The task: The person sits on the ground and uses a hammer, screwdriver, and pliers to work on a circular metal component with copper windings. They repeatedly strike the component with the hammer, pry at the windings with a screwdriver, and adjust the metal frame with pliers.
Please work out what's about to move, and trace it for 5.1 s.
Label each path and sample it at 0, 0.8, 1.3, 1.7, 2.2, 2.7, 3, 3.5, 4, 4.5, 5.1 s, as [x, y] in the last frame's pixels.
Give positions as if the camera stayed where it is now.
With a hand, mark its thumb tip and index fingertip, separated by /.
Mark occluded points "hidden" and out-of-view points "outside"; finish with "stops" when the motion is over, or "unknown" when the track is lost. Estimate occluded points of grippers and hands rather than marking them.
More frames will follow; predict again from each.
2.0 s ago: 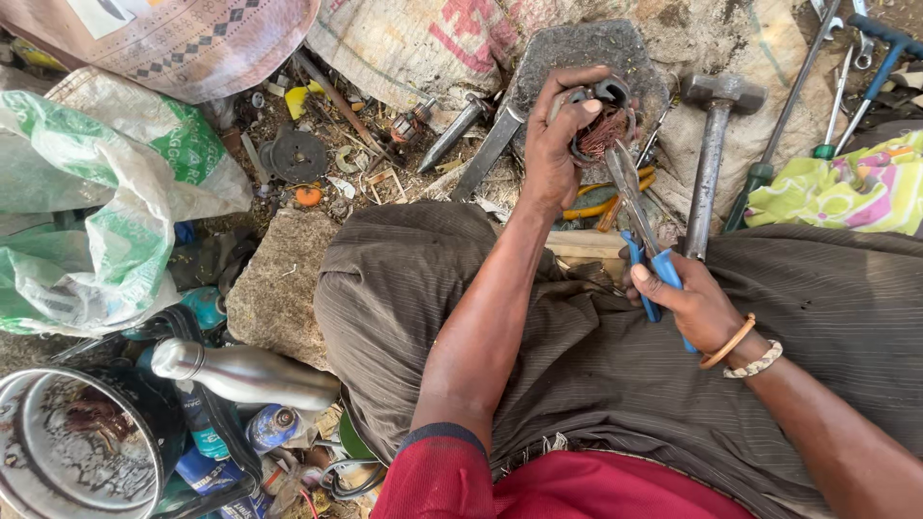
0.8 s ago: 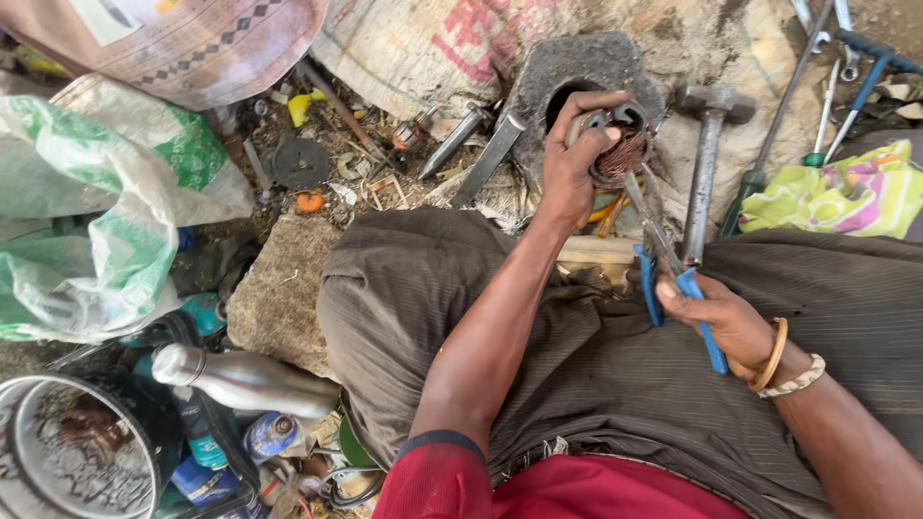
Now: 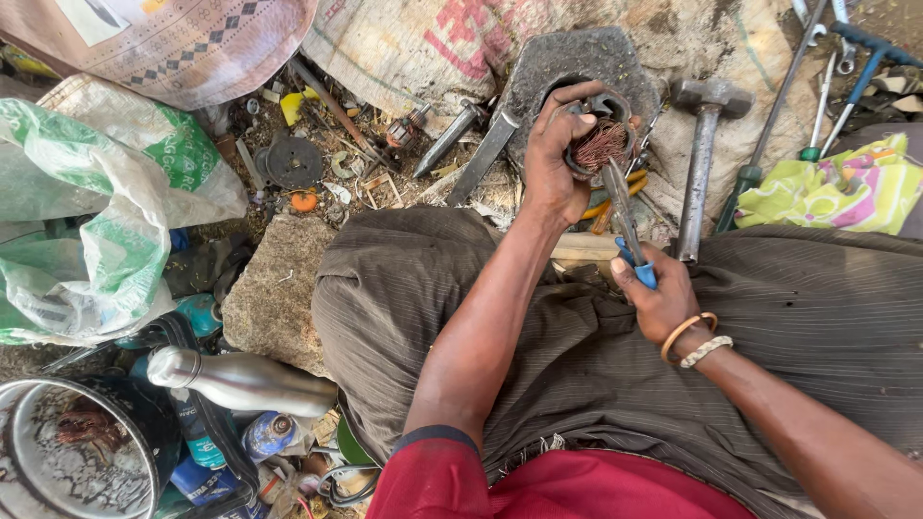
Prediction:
round metal stator with copper windings: [600, 137] [595, 149] [605, 146] [597, 149] [582, 136] [559, 120] [541, 100] [530, 119] [520, 119] [529, 119] [569, 145]
blue-handled cutting pliers: [629, 241] [628, 251] [640, 248] [631, 261] [629, 241] [783, 150] [782, 119] stops
orange-handled screwdriver: [606, 211] [606, 211] [606, 211] [606, 211] [606, 211] [606, 211] [606, 211] [773, 199] [595, 307] [592, 293] [737, 144]
left hand: [586, 124]/[598, 89] [582, 137]/[593, 101] [590, 138]/[583, 92] [573, 140]/[604, 102] [565, 126]/[572, 91] [511, 91]/[553, 70] [494, 76]/[535, 51] [479, 90]/[526, 62] [468, 99]/[509, 65] [513, 115]/[508, 75] [559, 139]/[588, 88]
right hand: [613, 261]/[620, 271] [610, 274]/[610, 271] [618, 257]/[640, 259] [628, 293]/[607, 293] [611, 273]/[636, 271] [778, 192]/[846, 133] [629, 231]/[638, 202] [840, 236]/[821, 220] [658, 329]/[667, 301] [630, 298]/[646, 268] [720, 132]/[736, 114]

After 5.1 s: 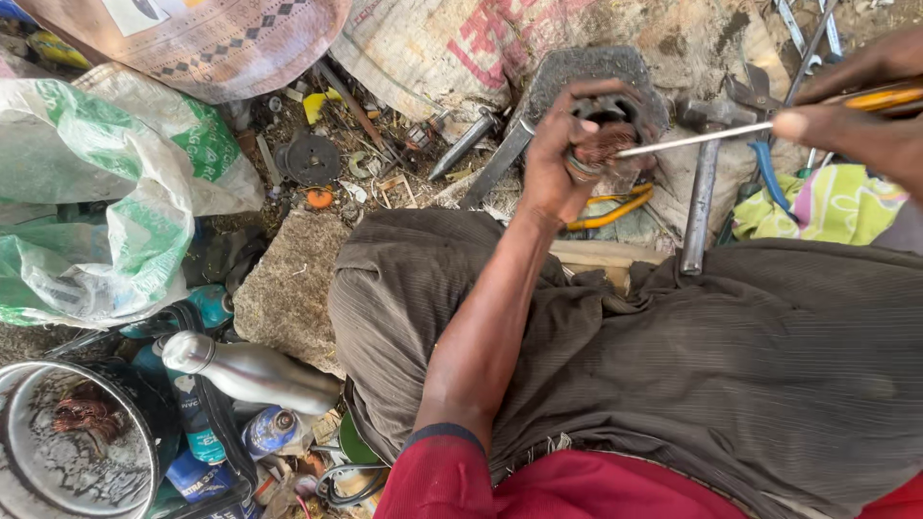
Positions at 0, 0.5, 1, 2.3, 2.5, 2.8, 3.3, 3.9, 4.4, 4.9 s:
round metal stator with copper windings: [603, 138] [561, 117] [566, 115] [542, 111] [536, 106] [539, 108] [547, 109] [544, 121] [607, 143] [603, 128]
orange-handled screwdriver: [779, 124] [697, 250] [687, 247] [642, 219] [661, 225] [658, 217] [651, 206] [630, 199] [705, 138] [882, 130]
left hand: [594, 132]/[623, 87] [536, 106]/[553, 62] [545, 110]/[555, 65] [504, 86]/[517, 59] [470, 96]/[524, 63] [476, 94]/[531, 66] [503, 91]/[521, 73] [514, 115]/[526, 90] [587, 103]/[624, 90] [581, 95]/[576, 93]
right hand: [744, 129]/[757, 114] [717, 291]/[738, 268] [705, 286]/[725, 263] [656, 265]/[667, 237] [689, 265]/[691, 250] [681, 269]/[671, 244] [663, 250]/[643, 224] [646, 242]/[628, 217] [687, 159]/[679, 126] [813, 157]/[841, 133]

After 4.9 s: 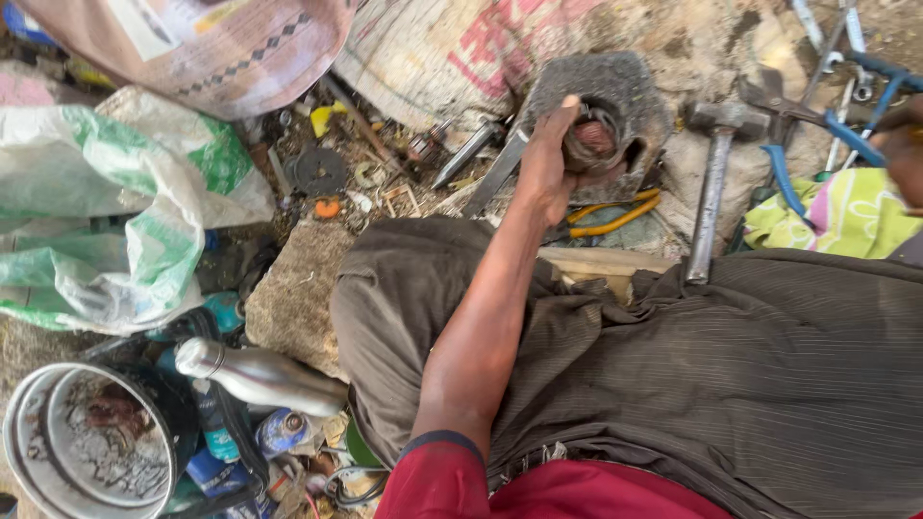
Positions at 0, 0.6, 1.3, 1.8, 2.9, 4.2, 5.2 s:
round metal stator with copper windings: [593, 140] [666, 192] [709, 171] [683, 153] [688, 159] [705, 173] hidden
orange-handled screwdriver: [901, 133] [789, 154] stops
steel hammer with metal handle: [715, 172] [715, 172] [715, 172] [715, 172] [715, 172] [715, 172] outside
thick pointed steel chisel: [464, 154] [464, 154] [464, 154] [486, 142] [606, 82] [706, 119] [710, 114]
left hand: [568, 109]/[566, 105] [695, 186]/[655, 161] [684, 195]/[710, 141] [522, 166]/[511, 147] [675, 117]/[657, 74] [722, 153]/[708, 104] [712, 153]/[701, 95]
right hand: [817, 165]/[847, 140] [744, 260]/[741, 222] [707, 209]/[719, 136] [667, 188]/[696, 124] [677, 199]/[709, 132] [675, 203]/[702, 162] outside

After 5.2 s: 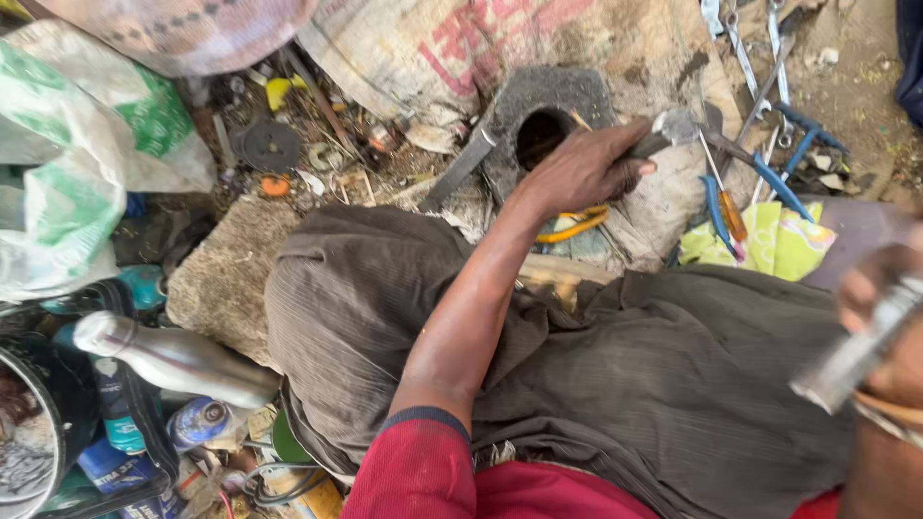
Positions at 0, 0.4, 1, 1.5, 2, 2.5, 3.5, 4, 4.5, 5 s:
steel hammer with metal handle: [873, 334] [796, 205] [767, 209] [833, 268] [869, 281] [863, 389] [868, 450] [844, 447] [827, 444] [730, 273]
thick pointed steel chisel: [656, 137] [645, 148] [651, 169] [652, 184] [645, 189] [650, 183] [640, 194] [633, 198] [621, 204] [613, 165]
left hand: [657, 166]/[651, 112] [644, 177]/[642, 140] [638, 190]/[653, 148] [635, 204]/[653, 162] [632, 203]/[650, 160] [637, 202]/[648, 155] [633, 206]/[636, 177] [638, 185]/[631, 180] [610, 207]/[626, 186] [632, 177]/[623, 162]
right hand: [829, 262]/[847, 258] [760, 287]/[773, 284] [738, 280]/[755, 236] [793, 312]/[761, 317] [778, 322]/[767, 302] [854, 351]/[843, 330] [913, 461]/[888, 418] [887, 353]/[849, 372] [836, 382]/[812, 382] [705, 310]/[690, 318]

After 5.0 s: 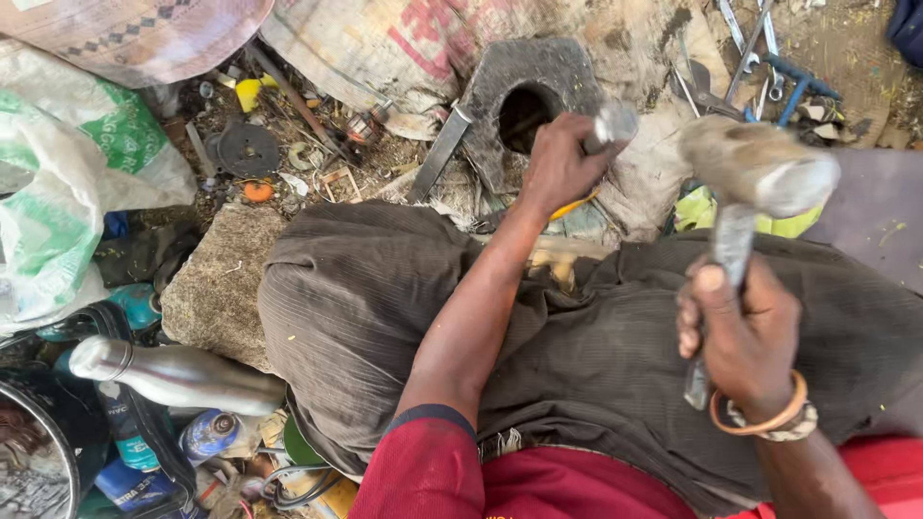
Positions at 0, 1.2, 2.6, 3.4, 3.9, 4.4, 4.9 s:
steel hammer with metal handle: [736, 231] [749, 195] [611, 179] [611, 179] [611, 179] [597, 195] [769, 245]
thick pointed steel chisel: [606, 130] [607, 90] [631, 159] [645, 130] [605, 130] [616, 145] [627, 157]
left hand: [626, 141]/[616, 127] [647, 113]/[616, 126] [603, 167]/[615, 118] [618, 146]/[632, 89] [609, 135]/[616, 90] [601, 158]/[623, 114] [616, 157]/[622, 136]
right hand: [712, 271]/[697, 281] [733, 227]/[706, 244] [648, 179]/[659, 137] [661, 141]/[673, 104] [611, 144]/[610, 106] [613, 171]/[598, 167] [685, 281]/[733, 241]

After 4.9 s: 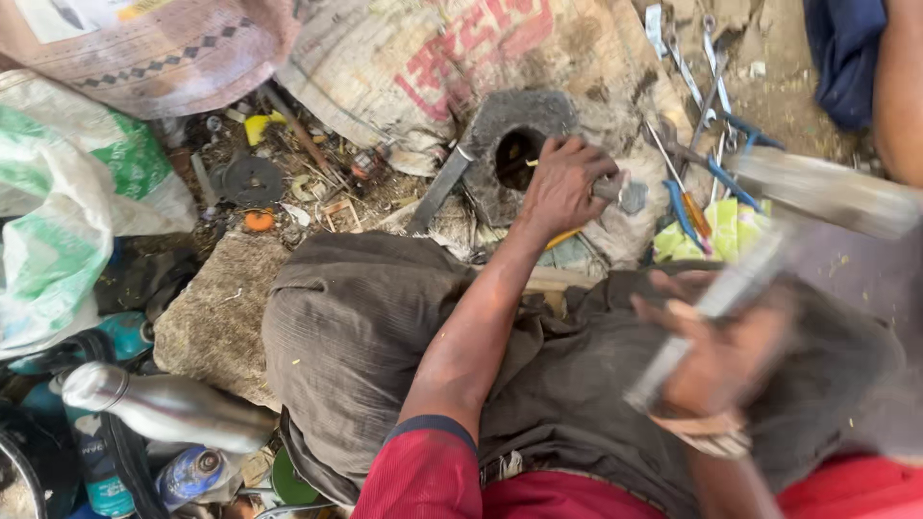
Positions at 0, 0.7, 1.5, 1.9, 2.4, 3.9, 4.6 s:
steel hammer with metal handle: [757, 262] [841, 354] [723, 263] [681, 255] [824, 277] [813, 186] [747, 175]
thick pointed steel chisel: [617, 192] [611, 181] [616, 201] [614, 191] [629, 195] [621, 174] [627, 240]
left hand: [608, 192]/[612, 173] [598, 188]/[618, 155] [591, 194]/[616, 172] [605, 199]/[621, 161] [610, 192]/[621, 163] [592, 215]/[607, 159] [605, 210]/[589, 150]
right hand: [687, 296]/[725, 259] [905, 320]/[884, 298] [698, 299]/[696, 303] [680, 296]/[678, 308] [748, 300]/[733, 310] [768, 217]/[740, 231] [726, 182]/[721, 197]

